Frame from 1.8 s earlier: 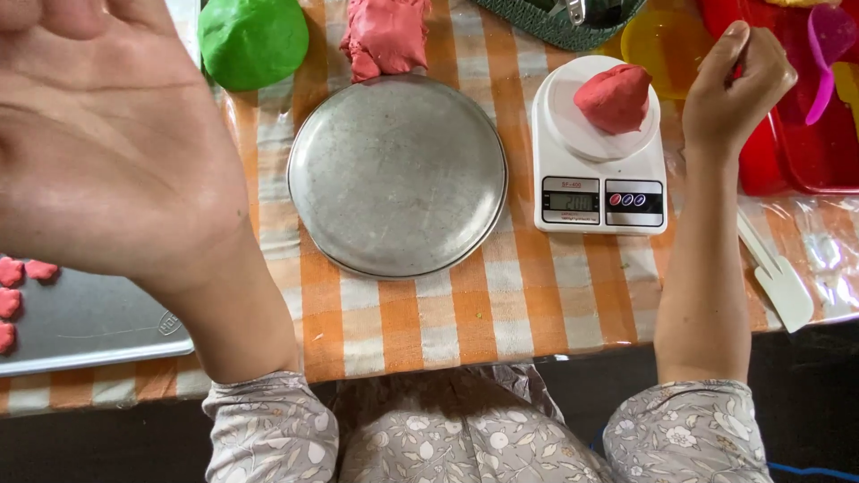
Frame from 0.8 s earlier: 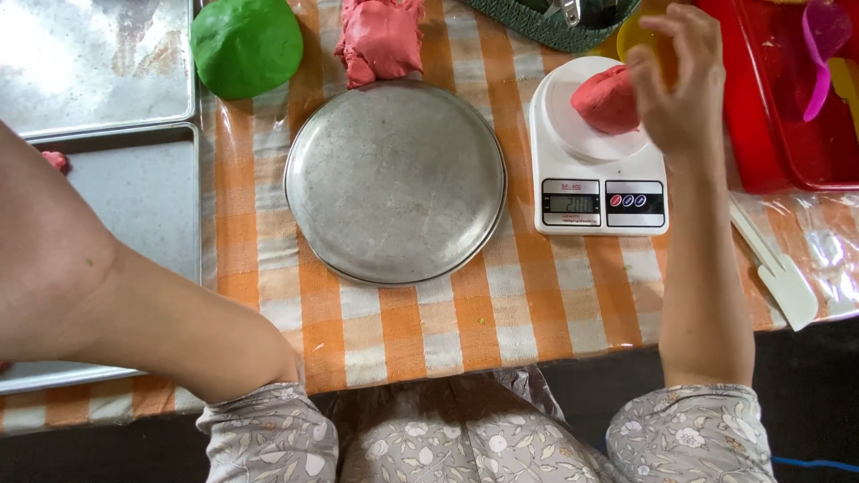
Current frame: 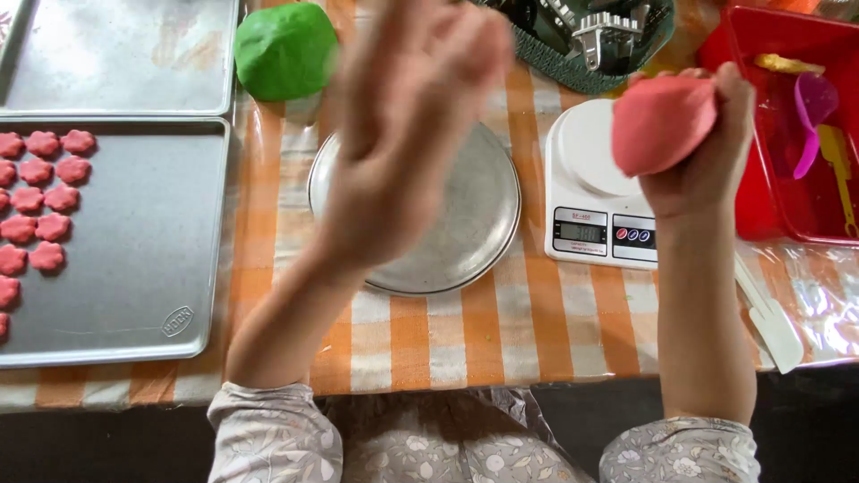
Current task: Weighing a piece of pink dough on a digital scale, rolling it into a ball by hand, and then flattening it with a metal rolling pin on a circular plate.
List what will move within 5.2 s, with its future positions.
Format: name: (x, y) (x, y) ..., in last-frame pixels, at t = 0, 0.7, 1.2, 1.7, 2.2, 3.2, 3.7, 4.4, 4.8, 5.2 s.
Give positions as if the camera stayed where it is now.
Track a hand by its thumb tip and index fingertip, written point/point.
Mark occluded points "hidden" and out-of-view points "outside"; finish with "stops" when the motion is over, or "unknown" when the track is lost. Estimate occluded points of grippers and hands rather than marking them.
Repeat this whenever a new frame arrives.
smooth ball of pink dough: (663, 123) (587, 156) (442, 173) (422, 178) (423, 201) (424, 203) (421, 196) (415, 199) (419, 212) (426, 194)
left hand: (519, 64)/outside (583, 80)/(609, 35) (395, 183)/(377, 145) (388, 192)/(375, 141) (385, 189)/(374, 145) (379, 195)/(376, 150) (378, 195)/(378, 150) (376, 187)/(381, 148) (373, 190)/(377, 151) (371, 192)/(376, 152)
right hand: (725, 68)/(695, 76) (641, 53)/(539, 56) (417, 200)/(409, 144) (382, 206)/(359, 155) (369, 166)/(368, 126) (381, 168)/(364, 156) (393, 200)/(401, 159) (369, 167)/(371, 129) (393, 203)/(392, 175) (417, 226)/(405, 185)

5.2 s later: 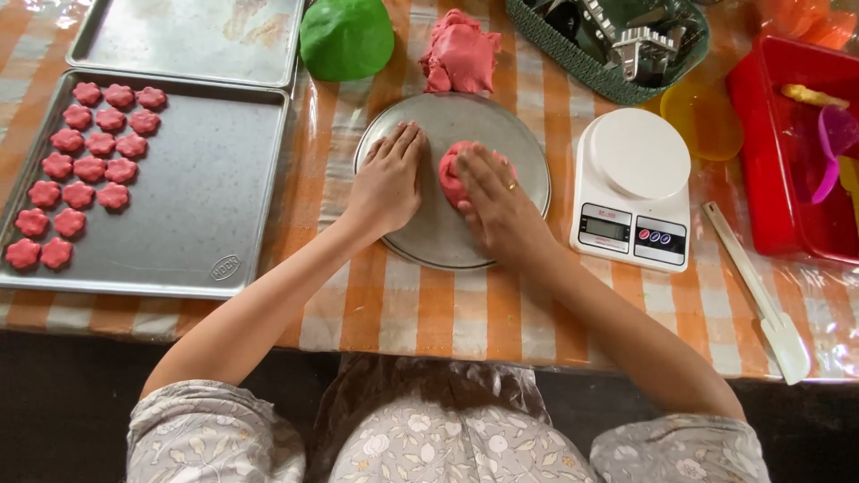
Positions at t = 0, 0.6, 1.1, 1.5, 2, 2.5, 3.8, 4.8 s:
smooth ball of pink dough: (470, 174) (452, 174) (458, 198) (484, 119) (469, 158) (469, 164) (451, 155) (473, 189)
right hand: (457, 204)/(451, 165) (416, 168)/(421, 127) (431, 208)/(425, 153) (476, 96)/(481, 88) (437, 156)/(423, 108) (465, 75)/(444, 63) (433, 148)/(437, 143) (448, 186)/(447, 178)

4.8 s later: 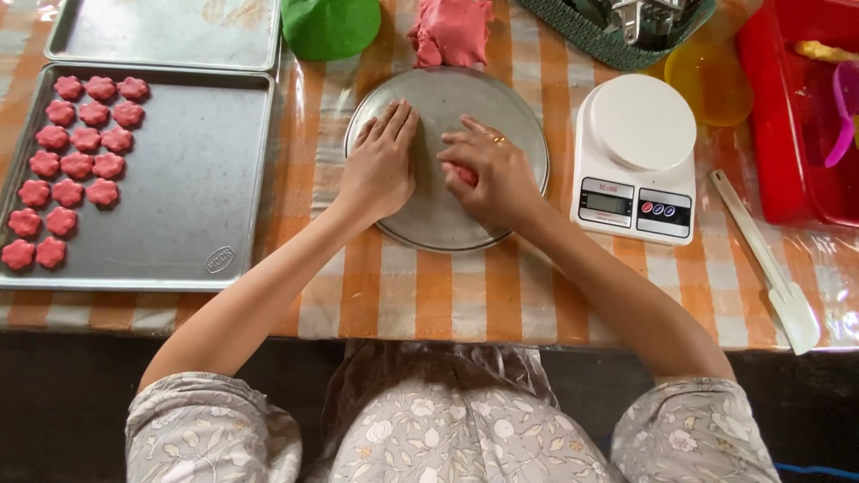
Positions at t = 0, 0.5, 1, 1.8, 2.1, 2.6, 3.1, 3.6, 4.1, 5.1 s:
smooth ball of pink dough: (470, 172) (463, 121) (465, 148) (450, 145) (477, 162) (457, 170) (461, 176) (460, 165) (458, 154) (455, 137)
left hand: (408, 161)/(415, 120) (403, 160)/(414, 117) (412, 155)/(416, 114) (413, 164)/(418, 123) (409, 161)/(419, 123) (413, 156)/(419, 117) (418, 175)/(420, 118) (412, 169)/(422, 125) (412, 162)/(422, 118) (411, 161)/(418, 125)
right hand: (443, 170)/(442, 161) (470, 59)/(456, 13) (431, 119)/(431, 68) (404, 107)/(406, 71) (462, 167)/(461, 130) (450, 198)/(436, 153) (411, 222)/(388, 168) (379, 204)/(375, 133) (382, 132)/(385, 73) (441, 109)/(431, 86)

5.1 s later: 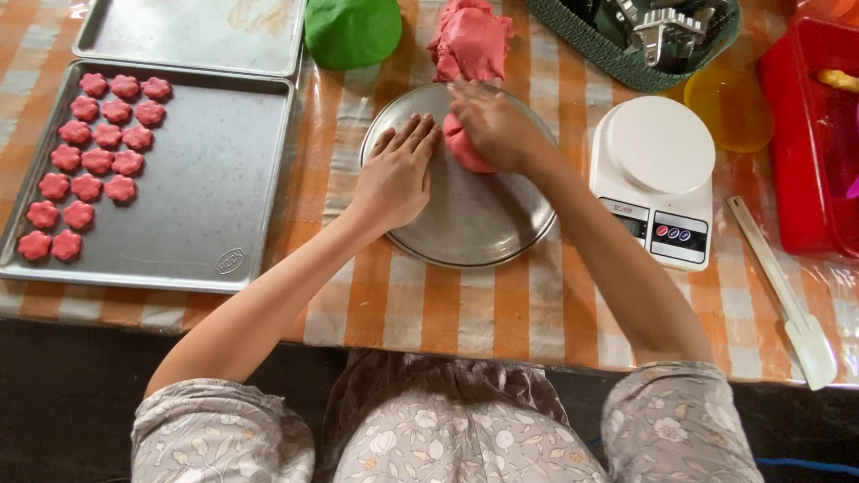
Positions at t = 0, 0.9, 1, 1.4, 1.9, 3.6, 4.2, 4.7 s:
smooth ball of pink dough: (471, 142) (468, 159) (465, 139) (476, 160) stops
metal rolling pin: hidden hidden hidden hidden hidden (839, 76) (502, 179) (477, 148)
left hand: (426, 166)/(435, 129) (424, 169)/(436, 128) (425, 171)/(436, 130) (425, 163)/(437, 126) (424, 164)/(435, 126) (410, 124)/(424, 93) (435, 194)/(429, 170) (438, 163)/(419, 140)
right hand: (458, 115)/(450, 91) (448, 152)/(445, 144) (443, 145)/(439, 136) (558, 93)/(539, 41) (716, 72)/(730, 108) (816, 114)/(829, 82) (515, 202)/(521, 172) (537, 155)/(549, 144)

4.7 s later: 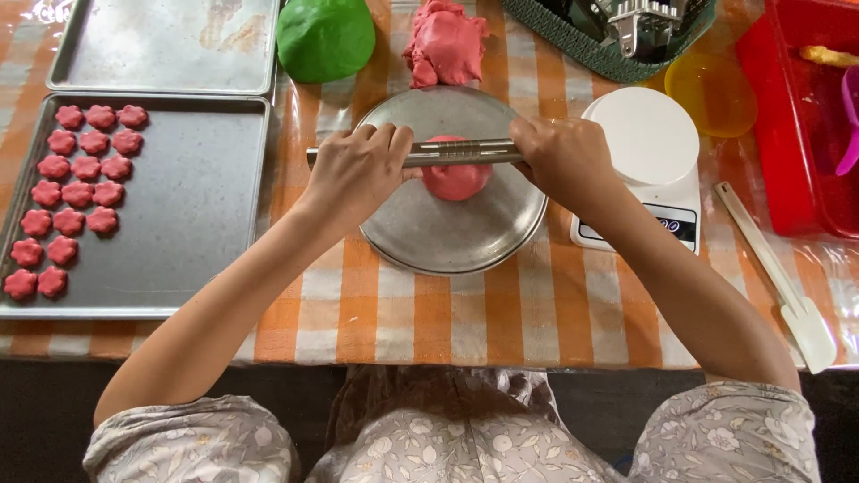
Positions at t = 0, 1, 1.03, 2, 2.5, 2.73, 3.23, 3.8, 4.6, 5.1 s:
smooth ball of pink dough: (455, 168) (450, 144) (450, 145) (451, 157) (453, 162) (451, 159) (453, 150) (453, 143) stops
metal rolling pin: (456, 152) (443, 145) (444, 144) (454, 187) (455, 188) (454, 175) (457, 143) (457, 155) (450, 105) (458, 130)
left hand: (417, 170)/(396, 149) (401, 93)/(374, 132) (401, 92)/(376, 130) (401, 231)/(400, 149) (409, 205)/(392, 184) (412, 168)/(385, 180) (421, 75)/(389, 102) (421, 131)/(403, 110) unknown
right hand: (518, 154)/(528, 143) (493, 104)/(528, 142) (493, 101)/(527, 140) (423, 235)/(402, 200) (484, 200)/(523, 179) (500, 149)/(536, 172) (491, 81)/(507, 107) (492, 131)/(505, 131) (502, 36)/(513, 48) (524, 115)/(528, 86)

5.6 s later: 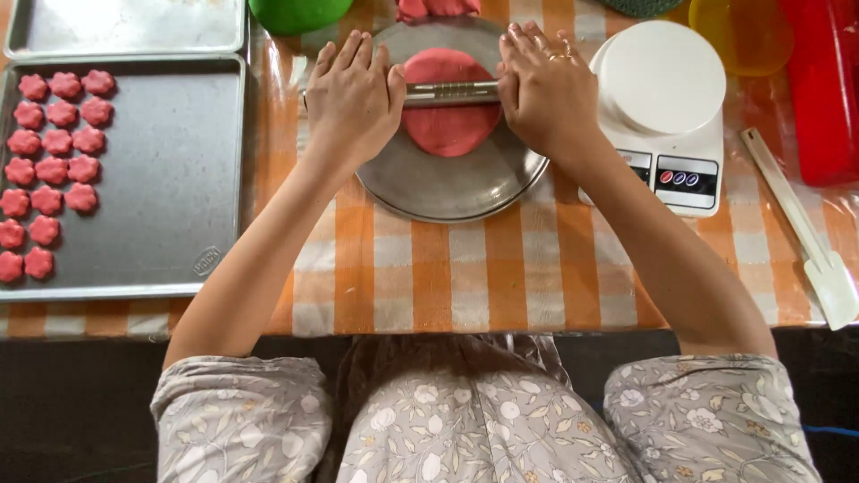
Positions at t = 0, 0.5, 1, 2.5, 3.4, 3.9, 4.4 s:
smooth ball of pink dough: (450, 102) (450, 110) (449, 107) (450, 112) (449, 119) (448, 121) (449, 129)
metal rolling pin: (451, 94) (452, 107) (450, 58) (451, 76) (451, 111) (451, 134) (453, 147)
left hand: (396, 70)/(382, 46) (421, 99)/(388, 49) outside (415, 45)/(394, 5) (426, 204)/(386, 94) (425, 204)/(385, 125) (431, 205)/(385, 119)
right hand: (507, 70)/(502, 39) (477, 100)/(496, 53) (469, 20)/outside (485, 57)/(486, 33) (489, 202)/(508, 91) (488, 202)/(515, 112) (486, 173)/(511, 107)

